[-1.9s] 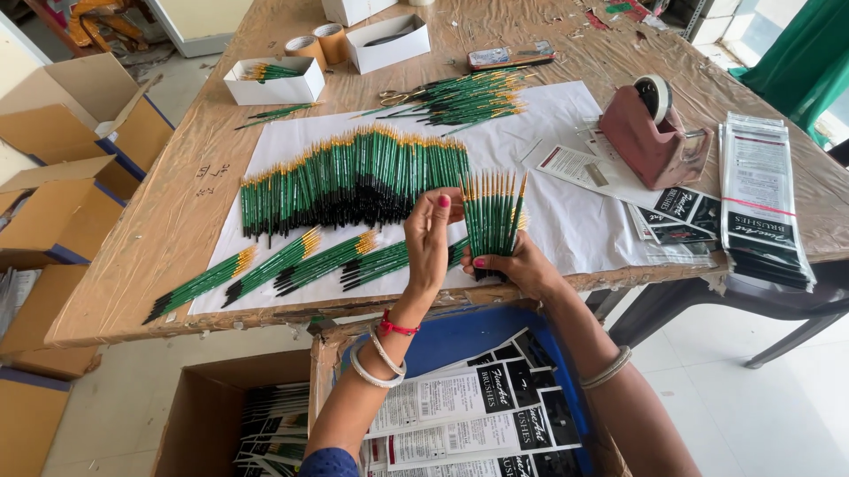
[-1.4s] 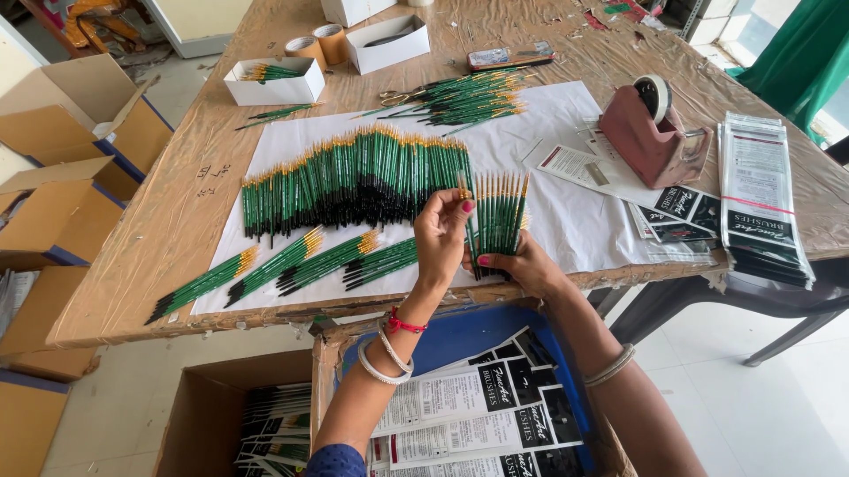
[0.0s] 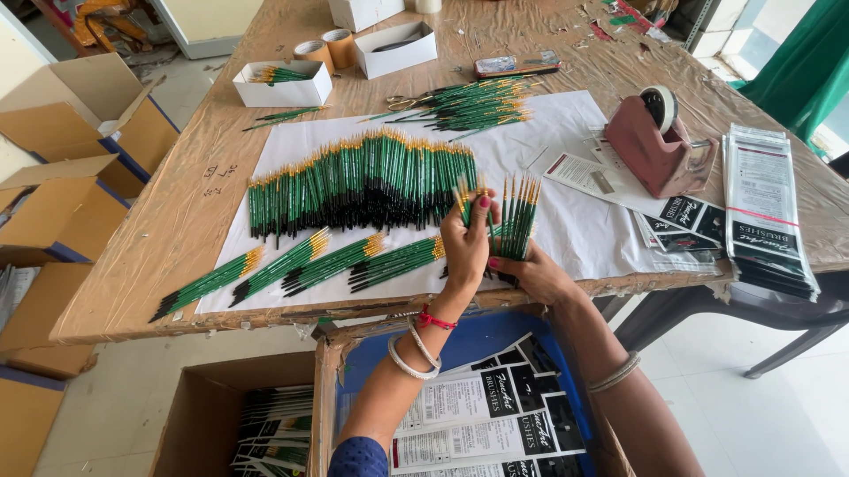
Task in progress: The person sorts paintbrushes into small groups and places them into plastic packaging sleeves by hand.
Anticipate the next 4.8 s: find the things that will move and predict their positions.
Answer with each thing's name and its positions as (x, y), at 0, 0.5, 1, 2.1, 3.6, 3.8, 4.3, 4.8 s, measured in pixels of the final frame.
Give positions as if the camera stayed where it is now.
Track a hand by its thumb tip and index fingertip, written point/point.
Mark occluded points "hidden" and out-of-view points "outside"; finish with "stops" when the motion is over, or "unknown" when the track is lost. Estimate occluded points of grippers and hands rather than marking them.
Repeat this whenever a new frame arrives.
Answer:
bunch of green paintbrushes: (470, 216) (471, 218) (473, 216) (584, 232) (593, 228) stops
bunch of green paintbrushes: (515, 228) (520, 230) (518, 232) (760, 244) (526, 148) (532, 131) (509, 212) (507, 217)
left hand: (490, 200)/(498, 194) (507, 203)/(505, 208) (485, 193)/(492, 202) (614, 233)/(587, 206) (362, 414)/(336, 390) (359, 408)/(333, 387) (360, 418)/(328, 377) (492, 231)/(489, 202)
right hand: (491, 261)/(483, 251) (491, 265)/(479, 251) (493, 263)/(476, 248) (757, 250)/(718, 250) (515, 144)/(529, 141) (513, 133)/(519, 133) (501, 216)/(492, 225) (492, 241)/(487, 241)

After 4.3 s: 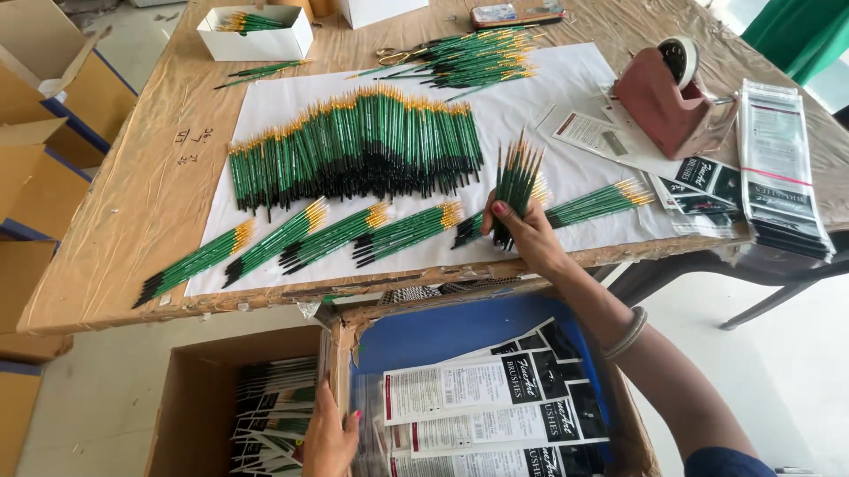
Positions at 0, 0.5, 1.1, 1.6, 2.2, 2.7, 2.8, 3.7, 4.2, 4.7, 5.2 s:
bunch of green paintbrushes: (513, 192) (508, 195) (505, 198) (499, 198) (494, 197) (500, 197) (500, 195) (514, 199) (458, 196) (472, 195) (428, 234)
left hand: (353, 410)/(317, 370) (496, 214)/(491, 181) (531, 229)/(532, 211) (528, 224)/(538, 209) (522, 224)/(532, 207) (471, 176)/(483, 168) (465, 172)/(474, 167) (462, 166)/(467, 169) (470, 170)/(479, 180) (496, 175)/(498, 184) (450, 211)/(444, 235)
right hand: (505, 197)/(494, 206) (492, 222)/(486, 222) (487, 236)/(489, 211) (487, 239)/(480, 227) (487, 239)/(484, 205) (484, 240)/(474, 230) (485, 237)/(475, 228) (489, 236)/(471, 224) (488, 241)/(476, 230) (489, 242)/(474, 230) (490, 245)/(465, 227)

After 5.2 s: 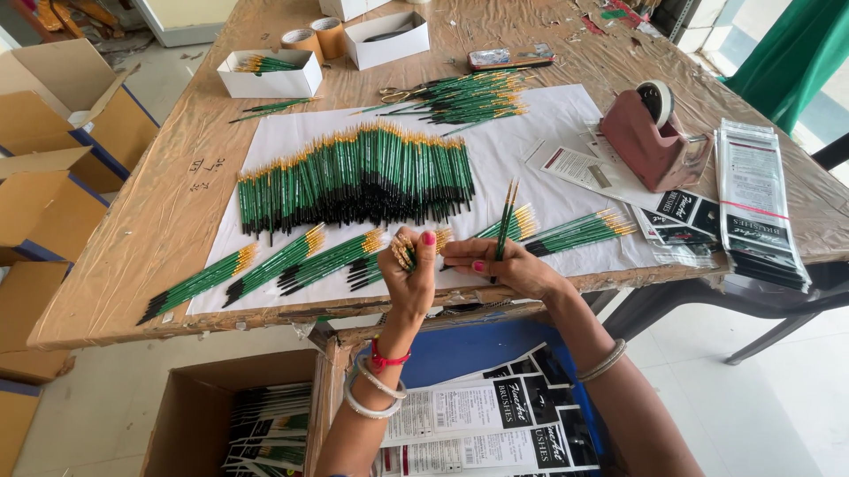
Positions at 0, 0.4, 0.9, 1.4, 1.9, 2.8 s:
bunch of green paintbrushes: (411, 254) (385, 259) (384, 260) (386, 267) (392, 276) (462, 286)
pair of green paintbrushes: (504, 228) (501, 228) (491, 214) (545, 166) (503, 118) (527, 121)
left hand: (431, 234)/(426, 256) (408, 244)/(408, 275) (409, 246)/(404, 273) (413, 253)/(407, 280) (423, 261)/(415, 286) (473, 291)/(505, 310)
right hand: (470, 266)/(448, 250) (470, 265)/(448, 252) (482, 242)/(453, 235) (539, 153)/(508, 166) (486, 135)/(494, 140) (486, 395)/(474, 383)

